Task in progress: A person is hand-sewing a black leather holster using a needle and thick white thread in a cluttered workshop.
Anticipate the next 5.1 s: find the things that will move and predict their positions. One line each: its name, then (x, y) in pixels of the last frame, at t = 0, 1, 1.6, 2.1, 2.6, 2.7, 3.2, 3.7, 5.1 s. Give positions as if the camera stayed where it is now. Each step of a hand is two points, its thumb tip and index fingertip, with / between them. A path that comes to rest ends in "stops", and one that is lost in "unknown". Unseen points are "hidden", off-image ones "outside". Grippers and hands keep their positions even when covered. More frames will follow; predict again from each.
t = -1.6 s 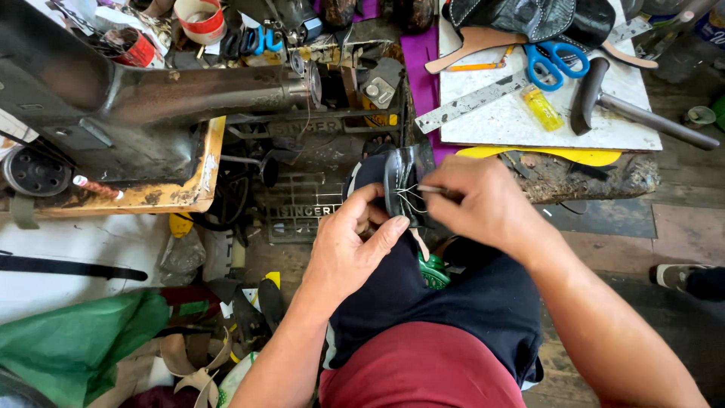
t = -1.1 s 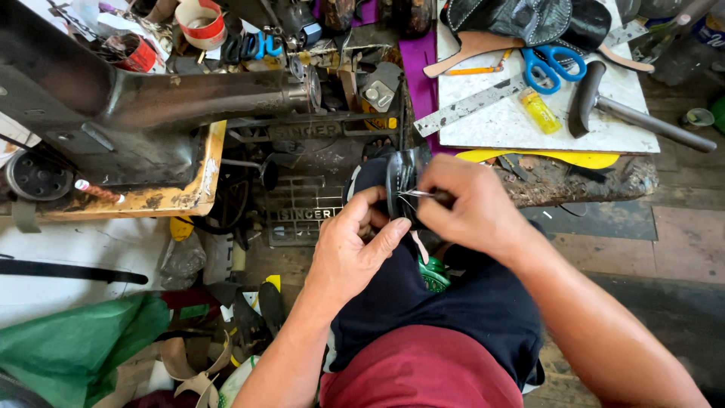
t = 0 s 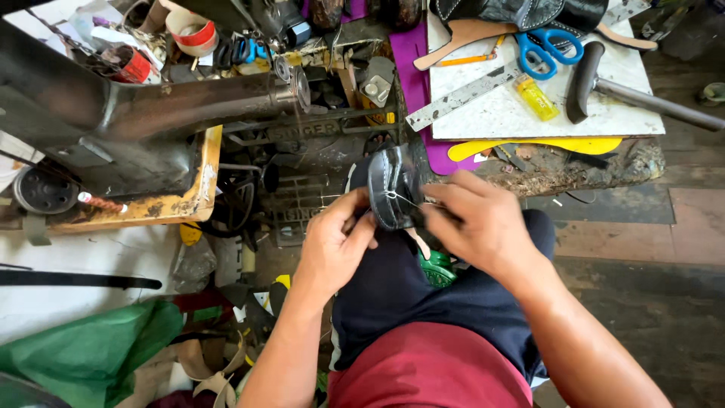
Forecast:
dark-handled stitching awl: (442, 210) (451, 197) (433, 206) (436, 202) (437, 197) (438, 207) (423, 205) (412, 194) (435, 185)
thick white thread: (398, 196) (404, 190) (403, 199) (404, 196) (401, 196) (400, 196) (394, 198) (360, 204) (389, 199)
left hand: (367, 215)/(372, 193) (328, 191)/(332, 191) (377, 193)/(361, 201) (379, 198)/(352, 208) (369, 234)/(358, 201) (392, 241)/(379, 205) (390, 226)/(382, 198) (390, 222)/(385, 198) (384, 207)/(390, 193)
right hand: (435, 204)/(429, 195) (428, 206)/(430, 186) (395, 228)/(424, 211) (406, 224)/(427, 208) (435, 206)/(422, 181) (421, 211)/(411, 193) (405, 207)/(393, 200) (404, 203)/(405, 199) (422, 200)/(418, 195)

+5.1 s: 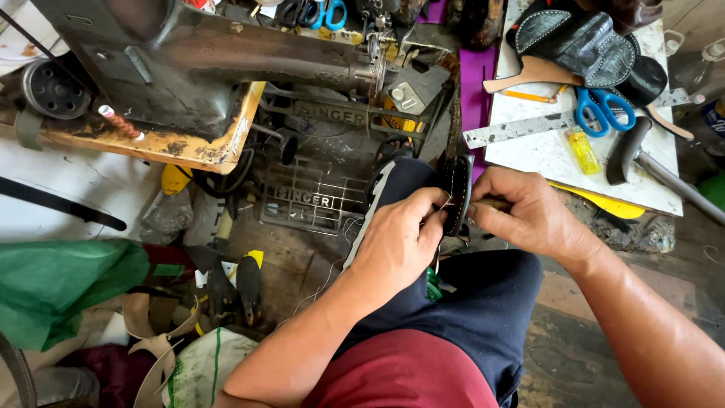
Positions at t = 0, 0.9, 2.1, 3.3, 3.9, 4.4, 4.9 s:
black leather holster: (458, 193) (457, 195) (463, 195) (460, 199) (460, 199) (440, 196) (460, 200)
dark-handled stitching awl: (489, 204) (464, 210) hidden (497, 240) (493, 233) (456, 217) (496, 206)
thick white thread: (444, 205) (433, 209) hidden (460, 214) (461, 213) (444, 208) (424, 212)
left hand: (441, 211)/(449, 200) (424, 222)/(425, 233) (469, 238)/(454, 218) (420, 225)/(404, 202) (437, 238)/(428, 210) (405, 241)/(402, 222) (330, 214)/(333, 208)
right hand: (472, 215)/(469, 209) (461, 213)/(463, 208) (464, 213)/(463, 226) (472, 248)/(481, 235) (479, 225)/(480, 222) (449, 216)/(457, 218) (475, 213)/(474, 207)

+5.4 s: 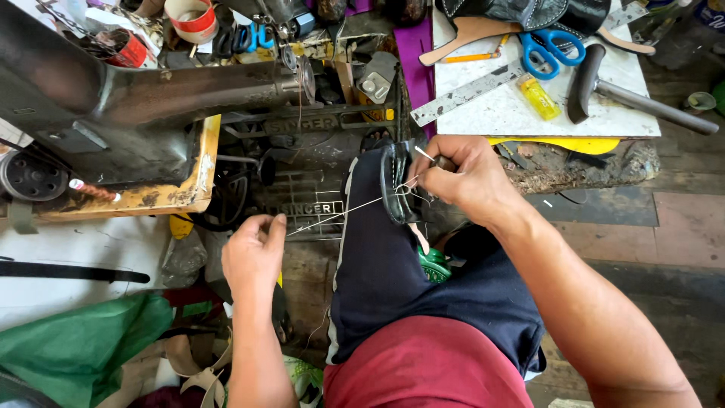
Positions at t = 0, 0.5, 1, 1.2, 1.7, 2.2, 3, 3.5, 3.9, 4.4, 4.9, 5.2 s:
black leather holster: (400, 182) (400, 182) (403, 180) (403, 181) (398, 182) (412, 180) (398, 181) (398, 182) (395, 182) (397, 181) (396, 154) (387, 146)
dark-handled stitching awl: (439, 162) (440, 159) (510, 257) (524, 255) (438, 209) (459, 201) (456, 222) (448, 245) (444, 228) (439, 207) (435, 171) (432, 161)
thick white thread: (379, 199) (399, 188) (436, 217) (437, 221) (399, 194) (418, 198) (401, 202) (402, 213) (419, 196) (408, 200) (409, 170) (402, 158)
left hand: (281, 220)/(278, 224) (372, 218)/(343, 190) (406, 222)/(389, 192) (402, 225)/(393, 200) (387, 220)/(387, 196) (387, 221)/(387, 213) (362, 191)/(367, 181) (365, 188)/(369, 181) (377, 201)/(372, 187) (382, 192)/(377, 188) (382, 172)/(364, 183) (372, 163)/(359, 178)
right hand: (421, 180)/(417, 177) (420, 188)/(424, 168) (506, 270)/(508, 256) (521, 264)/(519, 256) (419, 202)/(419, 194) (435, 216)/(438, 216) (433, 224)/(431, 224) (418, 248)/(415, 249) (472, 189)/(459, 190) (396, 224)/(432, 212) (397, 196)/(429, 185) (396, 188)/(424, 173)

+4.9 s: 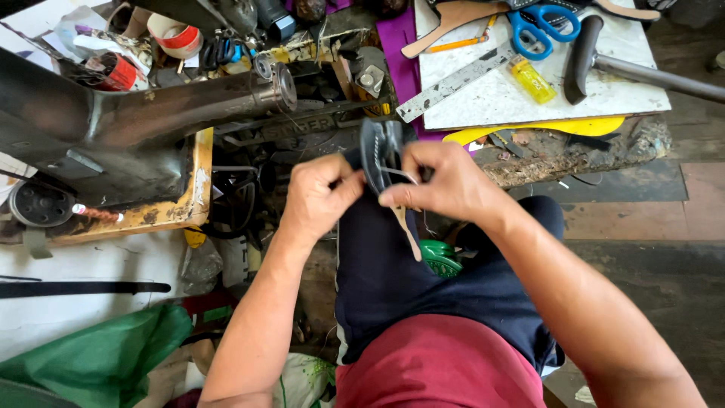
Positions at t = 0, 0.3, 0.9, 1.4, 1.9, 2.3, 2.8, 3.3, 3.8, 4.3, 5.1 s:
black leather holster: (382, 158) (373, 149) (369, 158) (359, 153) (359, 158) (367, 164) (371, 162) stops
dark-handled stitching awl: (423, 172) (417, 163) (433, 156) (389, 163) (383, 169) (386, 166) (390, 161) (389, 163) hidden hidden (455, 193)
thick white thread: (397, 172) (388, 161) (381, 167) (360, 166) (342, 180) (327, 191) (307, 171) (353, 180) (358, 187) (366, 182) (379, 174)
left hand: (368, 177)/(351, 189) (360, 168)/(348, 184) (356, 199)/(346, 172) (357, 192)/(353, 169) (359, 194)/(353, 174) (355, 200)/(349, 185) (275, 180)/(277, 180) (348, 195)/(360, 183) (354, 203)/(361, 190) (350, 199)/(362, 190) (314, 246)/(312, 231)
right hand: (385, 200)/(418, 186) (382, 193)/(411, 176) (416, 163)/(405, 142) (374, 173)/(365, 169) (380, 174)/(372, 171) (380, 182)/(372, 173) (379, 175)/(378, 172) (380, 174)/(379, 180) (378, 175)/(374, 173) (382, 181)/(391, 187) (433, 206)/(438, 207)

